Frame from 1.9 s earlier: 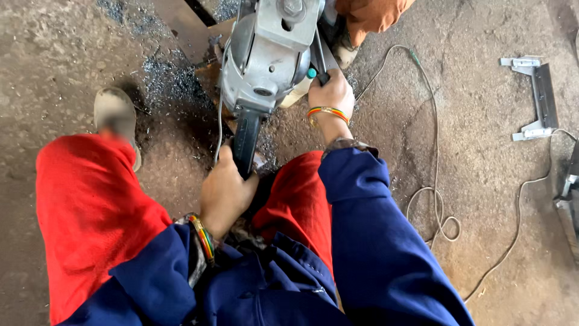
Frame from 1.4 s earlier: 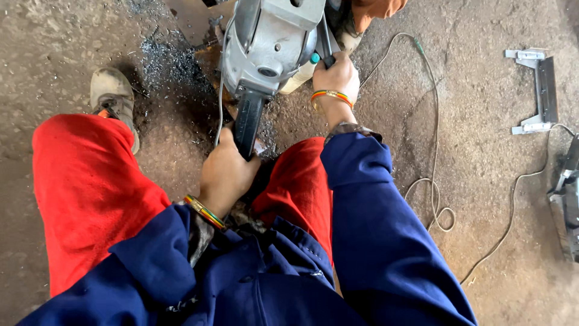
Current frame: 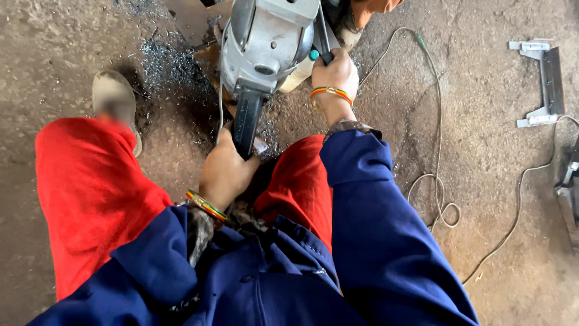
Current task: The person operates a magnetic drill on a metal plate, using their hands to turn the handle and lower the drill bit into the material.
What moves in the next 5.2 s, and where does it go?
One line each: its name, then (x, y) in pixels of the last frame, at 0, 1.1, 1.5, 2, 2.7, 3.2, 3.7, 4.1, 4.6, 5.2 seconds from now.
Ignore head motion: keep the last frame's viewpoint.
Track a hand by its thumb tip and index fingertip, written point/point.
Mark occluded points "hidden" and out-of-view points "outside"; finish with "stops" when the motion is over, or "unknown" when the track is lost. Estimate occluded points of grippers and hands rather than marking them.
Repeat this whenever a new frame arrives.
grey magnetic drill: (271, 36) (273, 34) (273, 28) (276, 15) (272, 26) (277, 87) (267, 48) (279, 49) (275, 52) (273, 43)
left hand: (257, 159)/(232, 127) (259, 153)/(237, 122) (259, 152)/(237, 120) (259, 158)/(235, 128) (270, 169)/(248, 148) (269, 174)/(251, 158) (272, 172)/(255, 160) (271, 169)/(249, 136) (266, 166)/(244, 137) (263, 169)/(242, 145)
right hand: (322, 63)/(330, 61) (321, 61)/(333, 57) (321, 58)/(333, 56) (322, 60)/(332, 57) (322, 54)/(329, 60) (312, 77)/(320, 75) (320, 69)/(328, 69) (327, 71)/(336, 68) (327, 72)/(336, 69) (328, 72)/(336, 74)

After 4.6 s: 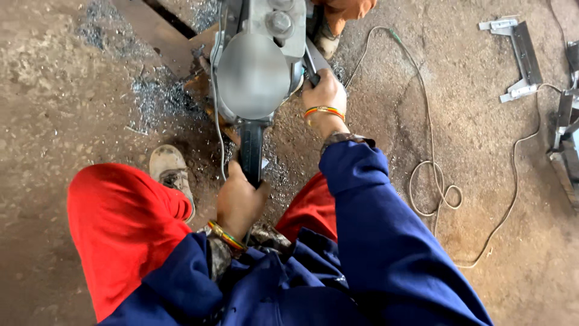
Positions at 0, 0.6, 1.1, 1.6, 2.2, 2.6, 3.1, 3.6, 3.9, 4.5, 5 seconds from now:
grey magnetic drill: (256, 65) (253, 56) (257, 57) (269, 58) (265, 53) (267, 55) (263, 52) (255, 51) (262, 62) (263, 61) (267, 68)
left hand: (262, 178)/(237, 152) (259, 182)/(235, 161) (258, 184)/(231, 161) (256, 182)/(229, 148) (255, 181)/(229, 150) (255, 192)/(233, 155) (258, 197)/(234, 160) (264, 193)/(239, 160) (265, 189)/(241, 161) stops
right hand: (310, 77)/(318, 73) (311, 77)/(319, 77) (309, 81)/(319, 82) (318, 80)/(315, 79) (314, 80)/(314, 80) (318, 87)/(320, 87) (314, 86)/(319, 87) (311, 84)/(317, 84) (310, 85)/(316, 93) (310, 79)/(318, 84) (311, 80)/(320, 81)

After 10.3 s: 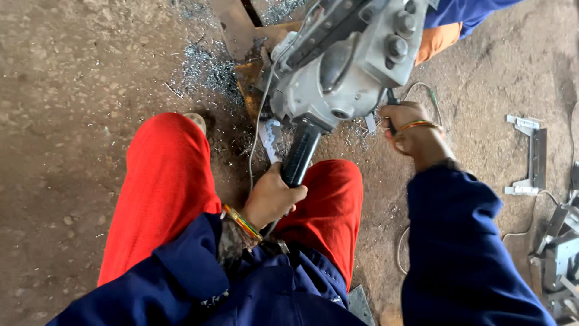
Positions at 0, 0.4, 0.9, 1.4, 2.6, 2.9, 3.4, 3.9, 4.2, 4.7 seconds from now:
grey magnetic drill: (339, 62) (336, 61) (331, 58) (334, 61) (328, 62) (330, 66) (330, 58) (336, 55) (335, 55) (333, 60)
left hand: (302, 186)/(292, 173) (298, 190)/(280, 172) (298, 189)/(284, 177) (297, 191)/(287, 177) (298, 191)/(288, 174) (297, 192)/(288, 175) (299, 193)/(295, 173) (298, 192)/(293, 173) (302, 194)/(292, 178) (299, 189)/(287, 171)
right hand: (380, 108)/(384, 114) (371, 111)/(366, 113) (365, 112)/(362, 114) (366, 110)/(364, 112) (365, 112)/(363, 116) (365, 115)/(362, 117) (366, 113)/(364, 119) (365, 116)/(365, 122) (367, 114)/(367, 118) (367, 109)/(365, 112)

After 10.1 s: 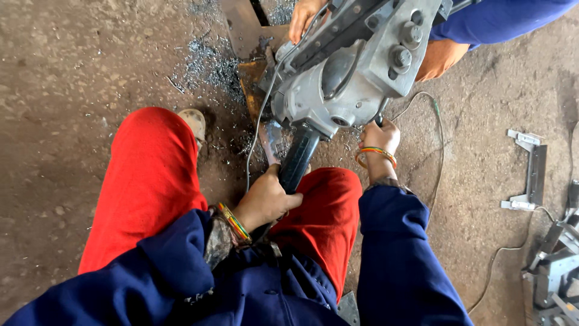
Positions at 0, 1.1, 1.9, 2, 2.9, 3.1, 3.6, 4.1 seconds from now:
left hand: (299, 193)/(284, 175) (300, 195)/(292, 175) (299, 193)/(288, 174) (300, 193)/(290, 173) (299, 194)/(288, 171) (301, 196)/(297, 173) (298, 194)/(286, 173) (300, 195)/(296, 170)

